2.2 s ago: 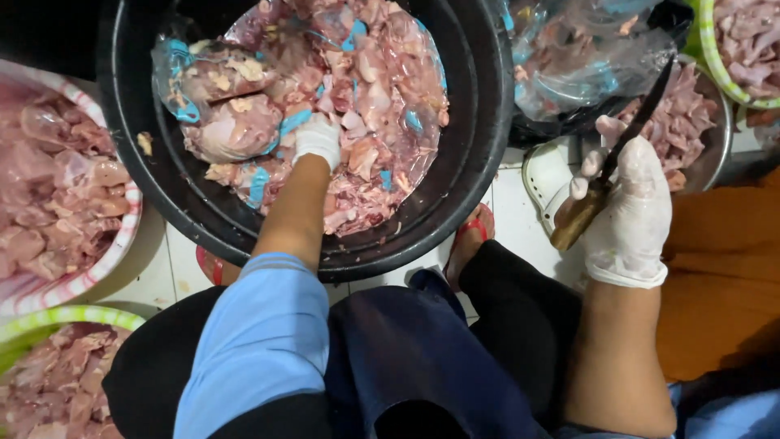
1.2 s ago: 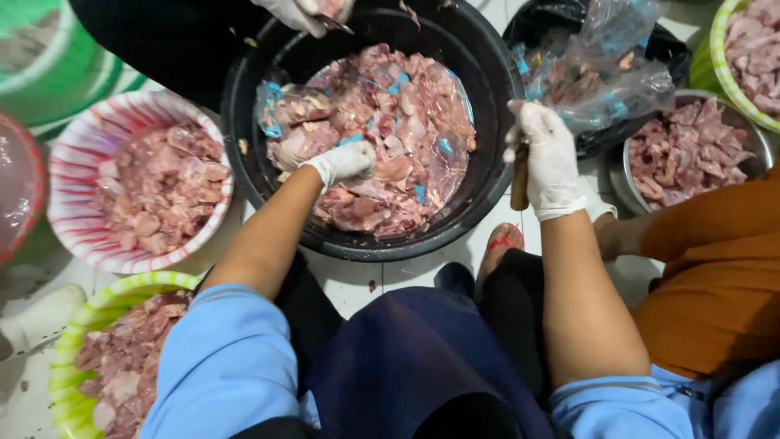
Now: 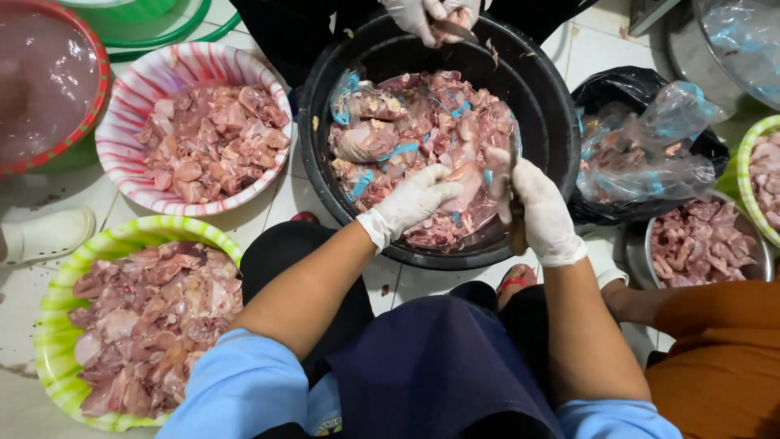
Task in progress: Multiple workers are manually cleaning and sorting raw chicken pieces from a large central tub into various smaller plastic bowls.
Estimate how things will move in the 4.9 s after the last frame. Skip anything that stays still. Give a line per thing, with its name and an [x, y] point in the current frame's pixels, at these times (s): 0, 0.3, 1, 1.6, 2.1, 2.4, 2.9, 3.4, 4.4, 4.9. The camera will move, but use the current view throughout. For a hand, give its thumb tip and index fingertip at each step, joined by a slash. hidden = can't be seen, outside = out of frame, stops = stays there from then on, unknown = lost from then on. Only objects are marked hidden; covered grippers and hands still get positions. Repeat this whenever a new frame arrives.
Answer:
knife with wooden handle: [516, 195] [504, 222] [501, 214] [469, 212] [471, 216] [529, 197] [606, 174] [627, 174] [587, 176] [552, 206]
raw chicken piece with pale skin: [463, 185] [460, 177] [462, 178] [449, 159] [442, 154] [408, 152] hidden hidden hidden hidden
slender raw chicken drumstick: hidden hidden hidden hidden hidden hidden hidden hidden [488, 182] [472, 187]
left hand: [463, 187]/[460, 181] [474, 190]/[476, 177] [457, 183]/[461, 175] [453, 172]/[437, 143] [445, 164]/[433, 145] [415, 150]/[399, 141] [359, 124]/[363, 114] [418, 186]/[415, 184] [484, 183]/[492, 178] [466, 186]/[481, 178]
right hand: [508, 152]/[485, 180] [486, 201]/[478, 169] [498, 189]/[487, 160] [459, 198]/[468, 155] [466, 203]/[467, 168] [537, 158]/[522, 151] [635, 158]/[606, 154] [649, 157]/[615, 149] [612, 160]/[566, 149] [569, 165]/[549, 140]

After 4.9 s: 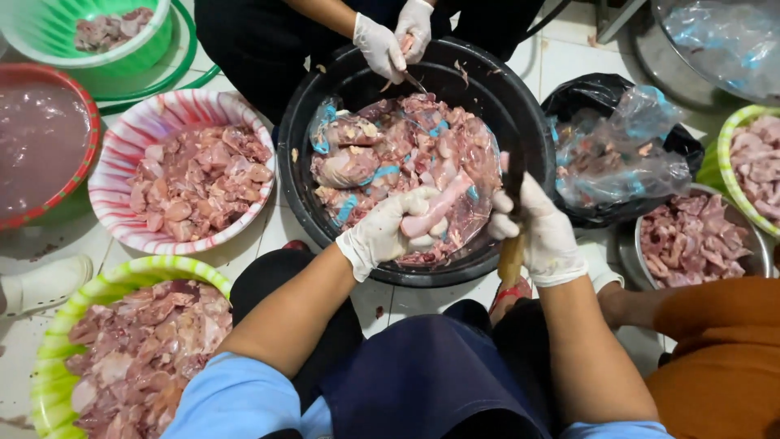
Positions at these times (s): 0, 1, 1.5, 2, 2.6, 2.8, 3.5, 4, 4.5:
knife with wooden handle: [513, 217] [506, 215] [509, 214] [586, 194] [503, 204] [502, 196] [489, 201] [507, 201] [558, 188]
slender raw chicken drumstick: [436, 206] [444, 198] [426, 181] [215, 147] hidden hidden hidden hidden hidden
left hand: [430, 206]/[446, 196] [441, 210]/[428, 187] [422, 197]/[408, 177] [243, 149]/[233, 165] [173, 214]/[175, 210] [200, 240]/[193, 227] [133, 158]/[87, 180] [250, 116]/[254, 127] [426, 184]/[432, 184]
right hand: [522, 177]/[504, 155] [506, 184]/[487, 167] [514, 175]/[496, 167] [607, 166]/[586, 164] [507, 181]/[487, 187] [504, 175]/[486, 184] [483, 178]/[473, 183] [517, 175]/[505, 184] [573, 170]/[547, 173]

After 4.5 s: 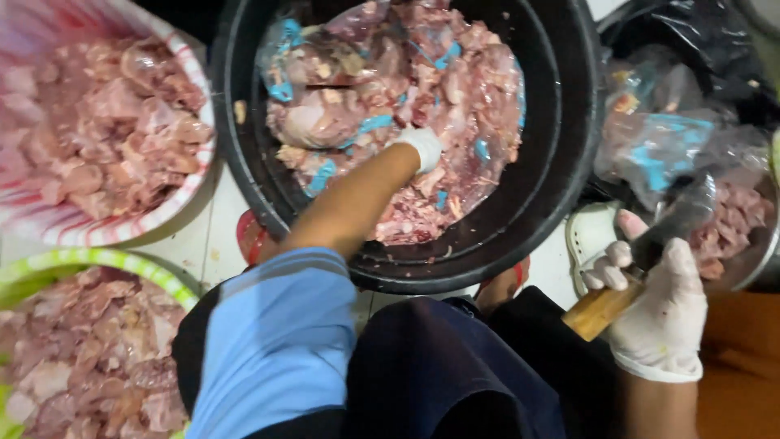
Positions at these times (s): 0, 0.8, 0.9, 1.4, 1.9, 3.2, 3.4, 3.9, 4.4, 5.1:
knife with wooden handle: [642, 259] [622, 245] [597, 243] [520, 257] [526, 263] [571, 249] [605, 249] [664, 257] [668, 240] [643, 253]
reddish raw chicken piece: hidden hidden [431, 146] [461, 224] [472, 219] [337, 111] [115, 133] [119, 134] hidden hidden
left hand: [426, 148]/[432, 143] [428, 165]/[440, 165] [433, 159]/[448, 148] [446, 256]/[457, 190] [466, 252]/[451, 196] [325, 150]/[307, 137] [177, 145]/[157, 140] [400, 189]/[377, 194] [420, 177]/[424, 175] [437, 189]/[432, 172]
right hand: [678, 245]/[625, 222] [640, 224]/[601, 202] [594, 210]/[576, 203] [487, 258]/[491, 250] [495, 261]/[498, 218] [555, 237]/[537, 205] [588, 223]/[583, 209] [701, 248]/[650, 215] [699, 231]/[646, 202] [675, 230]/[653, 221]

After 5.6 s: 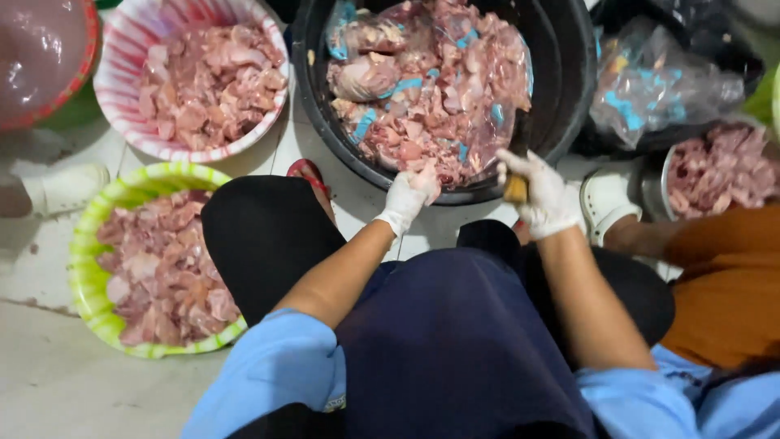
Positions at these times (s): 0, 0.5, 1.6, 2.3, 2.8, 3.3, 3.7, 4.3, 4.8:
knife with wooden handle: [517, 171] [450, 216] [438, 213] [439, 204] [509, 180] [479, 134] [484, 132] [492, 138] [467, 110]
plump raw chicken leg piece: [425, 180] [426, 200] [423, 190] [415, 179] [463, 155] [455, 103] [468, 105] [478, 101] [465, 102]
left hand: [433, 181]/[426, 177] [421, 193]/[422, 195] [415, 201]/[413, 202] [416, 191]/[415, 192] [452, 156]/[460, 141] [456, 124]/[456, 114] [458, 117]/[457, 110] [469, 107]/[482, 77] [476, 106]/[467, 90]
right hand: [505, 160]/[505, 152] [446, 226]/[453, 209] [441, 225]/[452, 222] [454, 214]/[458, 207] [492, 182]/[483, 162] [472, 115]/[464, 117] [476, 122]/[473, 95] [485, 122]/[488, 89] [468, 123]/[476, 85]

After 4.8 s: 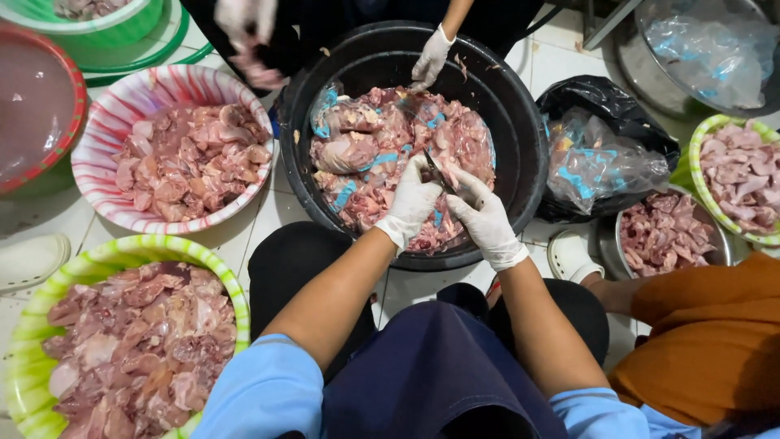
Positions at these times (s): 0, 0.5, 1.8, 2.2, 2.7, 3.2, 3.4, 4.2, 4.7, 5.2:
knife with wooden handle: [444, 183] [485, 159] [466, 178] [488, 196] [483, 194] [478, 205] [475, 200] [462, 204] [454, 196] [517, 194]
plump raw chicken leg piece: [439, 174] [452, 172] [444, 170] [458, 186] [460, 174] [462, 177] [453, 173] [447, 194] [439, 183] [448, 191]
left hand: [449, 178]/[440, 164] [448, 187]/[450, 168] [442, 188]/[440, 154] [452, 205]/[464, 151] [458, 189]/[456, 152] [463, 183]/[456, 162] [453, 173]/[453, 155] [464, 211]/[463, 198] [460, 198]/[457, 204] [456, 207]/[462, 188]
right hand: [445, 195]/[450, 163] [483, 170]/[496, 148] [468, 186]/[470, 162] [468, 186]/[474, 164] [463, 184]/[474, 167] [460, 189]/[472, 170] [458, 192]/[459, 173] [463, 212]/[459, 173] [452, 207]/[450, 177] [520, 160]/[519, 144]

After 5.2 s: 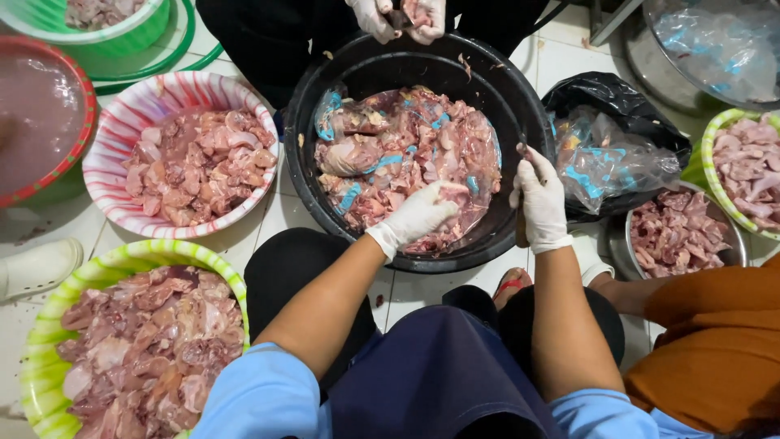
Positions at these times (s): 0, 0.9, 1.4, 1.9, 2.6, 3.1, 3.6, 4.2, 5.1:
knife with wooden handle: [522, 195] [494, 210] [493, 207] [477, 220] [499, 220] [476, 220] [480, 219] [494, 212] [487, 211]
plump raw chicken leg piece: [452, 193] [465, 191] [458, 204] [448, 190] [455, 192] [442, 180] [443, 181] [445, 182] [461, 206]
left hand: [460, 209]/[466, 190] [445, 201]/[449, 165] [455, 195]/[449, 190] [443, 199]/[437, 180] [446, 202]/[441, 182] [442, 184]/[431, 171] [440, 191]/[429, 176] [438, 195]/[428, 179] [457, 207]/[457, 188]
right hand: [525, 161]/[523, 145] [475, 193]/[481, 192] [488, 182]/[474, 179] [474, 198]/[465, 171] [506, 175]/[493, 161] [471, 196]/[470, 161] [475, 201]/[474, 171] [491, 194]/[494, 166] [465, 205]/[467, 189]

